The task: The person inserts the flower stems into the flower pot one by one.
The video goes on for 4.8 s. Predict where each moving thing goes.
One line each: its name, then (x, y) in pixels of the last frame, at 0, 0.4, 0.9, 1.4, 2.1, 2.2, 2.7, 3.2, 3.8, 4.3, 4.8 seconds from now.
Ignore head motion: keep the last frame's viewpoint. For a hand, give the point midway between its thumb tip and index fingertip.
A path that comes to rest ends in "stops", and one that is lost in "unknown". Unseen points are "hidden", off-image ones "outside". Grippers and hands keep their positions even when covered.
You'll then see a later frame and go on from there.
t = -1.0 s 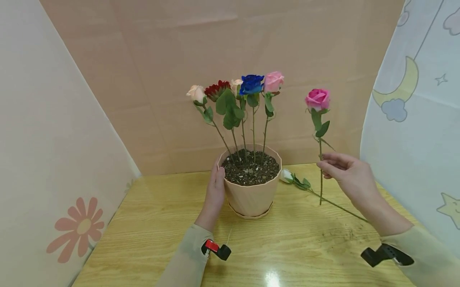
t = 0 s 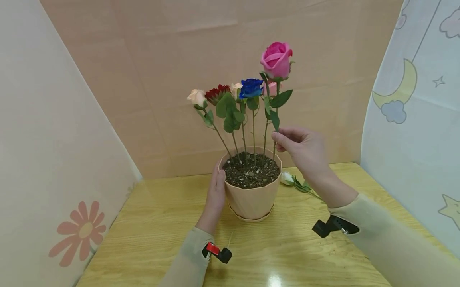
magenta rose: (277, 92) (251, 100) (240, 116) (232, 120) stops
right hand: (277, 133) (253, 134) (243, 142) (240, 147) (238, 150) (238, 150) (237, 153) (239, 152) (238, 151) (240, 147) (257, 153)

